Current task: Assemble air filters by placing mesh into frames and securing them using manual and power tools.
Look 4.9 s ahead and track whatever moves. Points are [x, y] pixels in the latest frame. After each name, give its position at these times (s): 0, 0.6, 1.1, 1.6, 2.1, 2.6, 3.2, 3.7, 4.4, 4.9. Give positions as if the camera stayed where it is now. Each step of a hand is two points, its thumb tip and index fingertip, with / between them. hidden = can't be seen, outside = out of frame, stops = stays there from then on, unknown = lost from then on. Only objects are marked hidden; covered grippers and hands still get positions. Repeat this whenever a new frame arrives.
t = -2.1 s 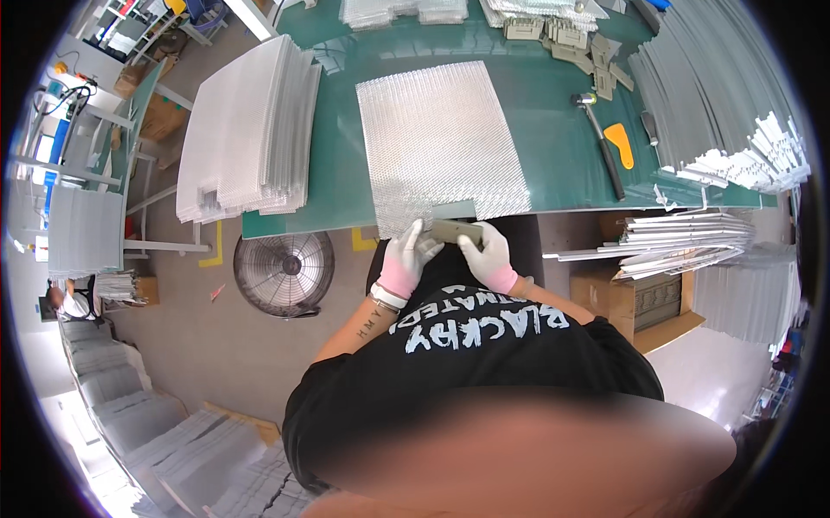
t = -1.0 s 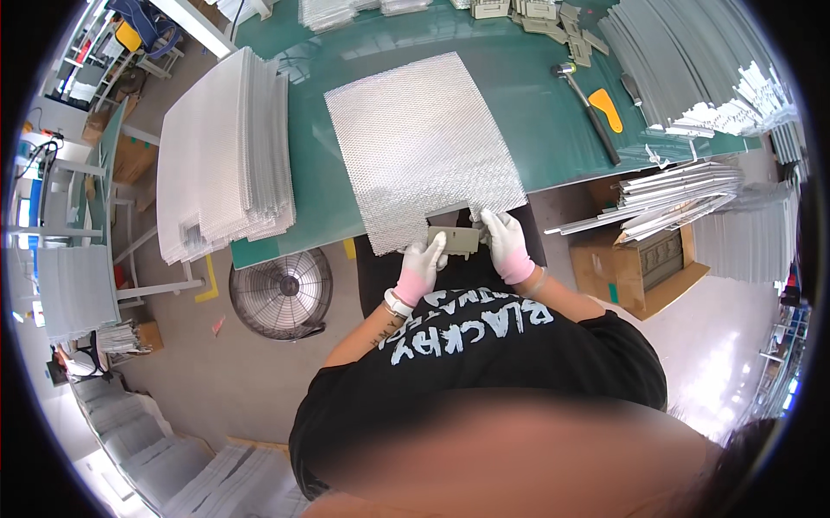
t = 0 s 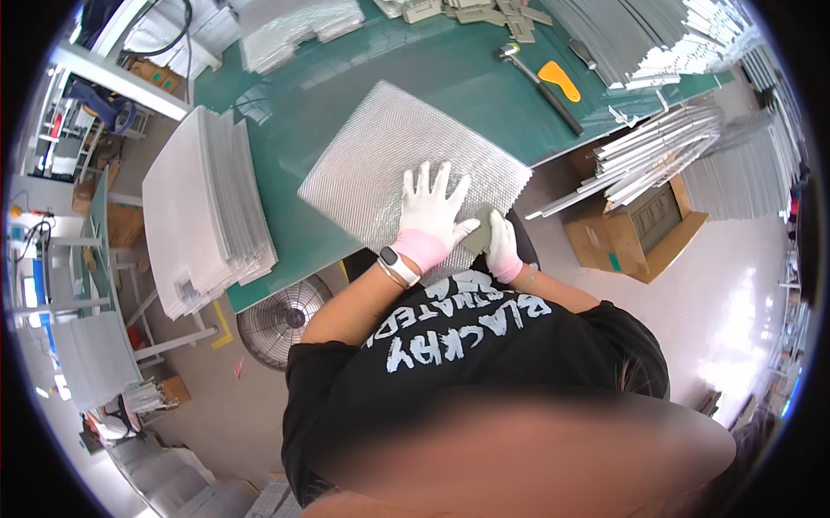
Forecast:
silver mesh sheet: [412, 175] [409, 171] [385, 119] [385, 119] [385, 119] [385, 119] [385, 119] [356, 106] [352, 99] [340, 118]
gray-green plastic latch plate: [480, 233] [477, 218] [409, 174] [409, 174] [409, 174] [409, 174] [409, 174] [367, 166] [361, 158] [366, 171]
aluminum frame strip: hidden [604, 180] [605, 189] [521, 195] [498, 202] [554, 294] [515, 261] [516, 276] [511, 275] [522, 266]
left hand: [472, 218]/[465, 174] [454, 204]/[456, 170] [466, 268]/[479, 258] [362, 229]/[384, 205] [349, 252]/[381, 216] [248, 284]/[298, 264] [423, 258]/[405, 226] [412, 123]/[435, 116] [412, 114]/[424, 111] [431, 127]/[437, 120]
right hand: [491, 212]/[474, 214] [462, 201]/[451, 203] [526, 208]/[523, 208] [494, 221]/[493, 217] [634, 132]/[627, 125] [728, 138]/[720, 142] [459, 117]/[450, 118] [471, 178]/[462, 148] [463, 186]/[460, 152] [444, 140]/[431, 118]

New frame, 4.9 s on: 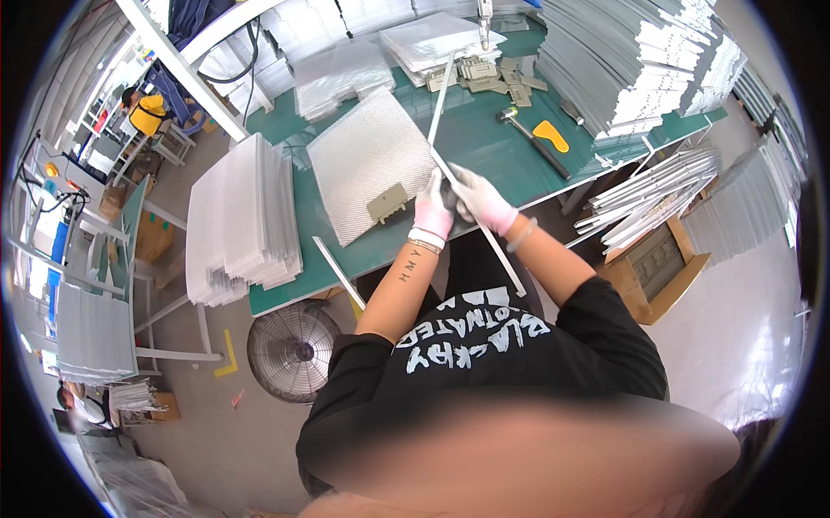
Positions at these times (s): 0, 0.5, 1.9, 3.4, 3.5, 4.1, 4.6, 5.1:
silver mesh sheet: [371, 162] [375, 168] [332, 31] [390, 160] [400, 181] [444, 270] [434, 265] [382, 161]
gray-green plastic latch plate: [388, 202] [394, 204] [369, 115] hidden hidden [400, 202] [396, 195] [375, 158]
aluminum frame strip: [512, 277] [511, 265] [466, 173] [436, 159] [512, 103] [485, 189] [482, 185] [457, 149]
left hand: [443, 175]/[449, 171] [324, 228]/[331, 215] [297, 160]/[284, 145] [312, 197]/[311, 195] [338, 251]/[344, 231] [362, 270]/[376, 250] [364, 267]/[376, 239] [303, 190]/[291, 177]
right hand: [453, 184]/[444, 169] [441, 173]/[443, 172] [454, 91]/[456, 90] [493, 92]/[486, 96] [499, 110]/[511, 134] [575, 221]/[537, 216] [553, 200]/[533, 207] [476, 93]/[468, 90]

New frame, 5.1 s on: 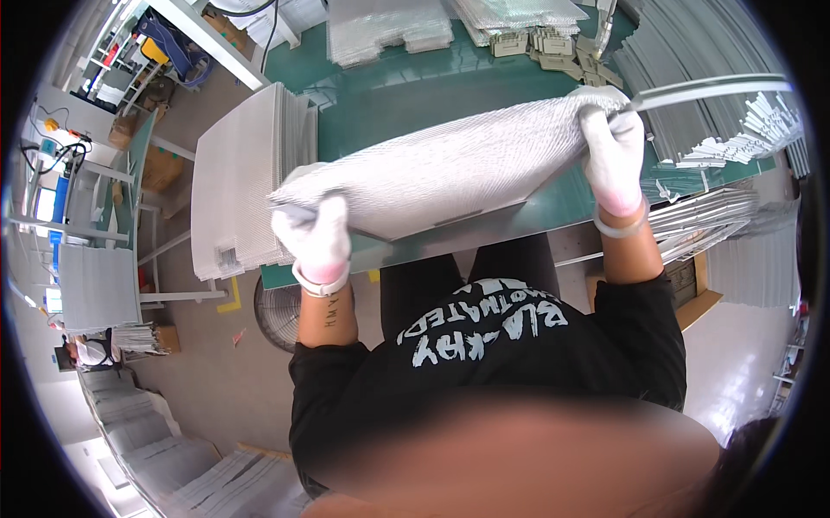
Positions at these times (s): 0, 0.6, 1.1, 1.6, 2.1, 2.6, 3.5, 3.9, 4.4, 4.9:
silver mesh sheet: [447, 175] [477, 223] [431, 145] [484, 276] [488, 304] [487, 303] [438, 168] [440, 147] [437, 167] [427, 185]
gray-green plastic latch plate: [458, 219] [455, 214] [453, 211] [458, 213] [459, 222] [458, 222] [448, 210] [458, 214] [457, 227] [442, 238]
aluminum frame strip: [545, 185] [641, 195] [528, 176] [545, 196] [545, 210] [545, 208] [533, 183] [544, 177] [550, 185] [539, 190]
left hand: [338, 194]/[322, 173] [372, 267]/[365, 247] [322, 146]/[308, 137] [405, 301]/[417, 290] [386, 257]/[391, 242] [385, 258]/[392, 243] [313, 187]/[310, 175] [307, 144]/[297, 128] [315, 150]/[307, 139] [319, 148]/[275, 136]
right hand: [577, 109]/[568, 100] [507, 215]/[604, 167] [521, 138]/[558, 90] [630, 249]/[619, 239] [622, 295]/[612, 279] [643, 300]/[614, 276] [572, 111]/[563, 100] [548, 85]/[594, 4] [521, 113]/[459, 89] [469, 126]/[394, 115]

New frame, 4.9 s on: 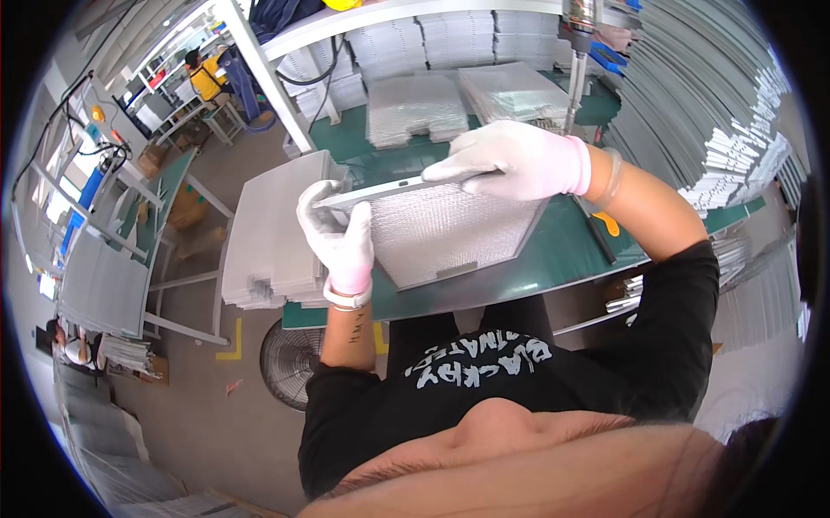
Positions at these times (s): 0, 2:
silver mesh sheet: [447, 231] [501, 198]
aluminum frame strip: [528, 233] [531, 198]
left hand: [369, 199]/[338, 183] [508, 168]/[536, 159]
right hand: [479, 188]/[431, 175] [599, 248]/[598, 225]

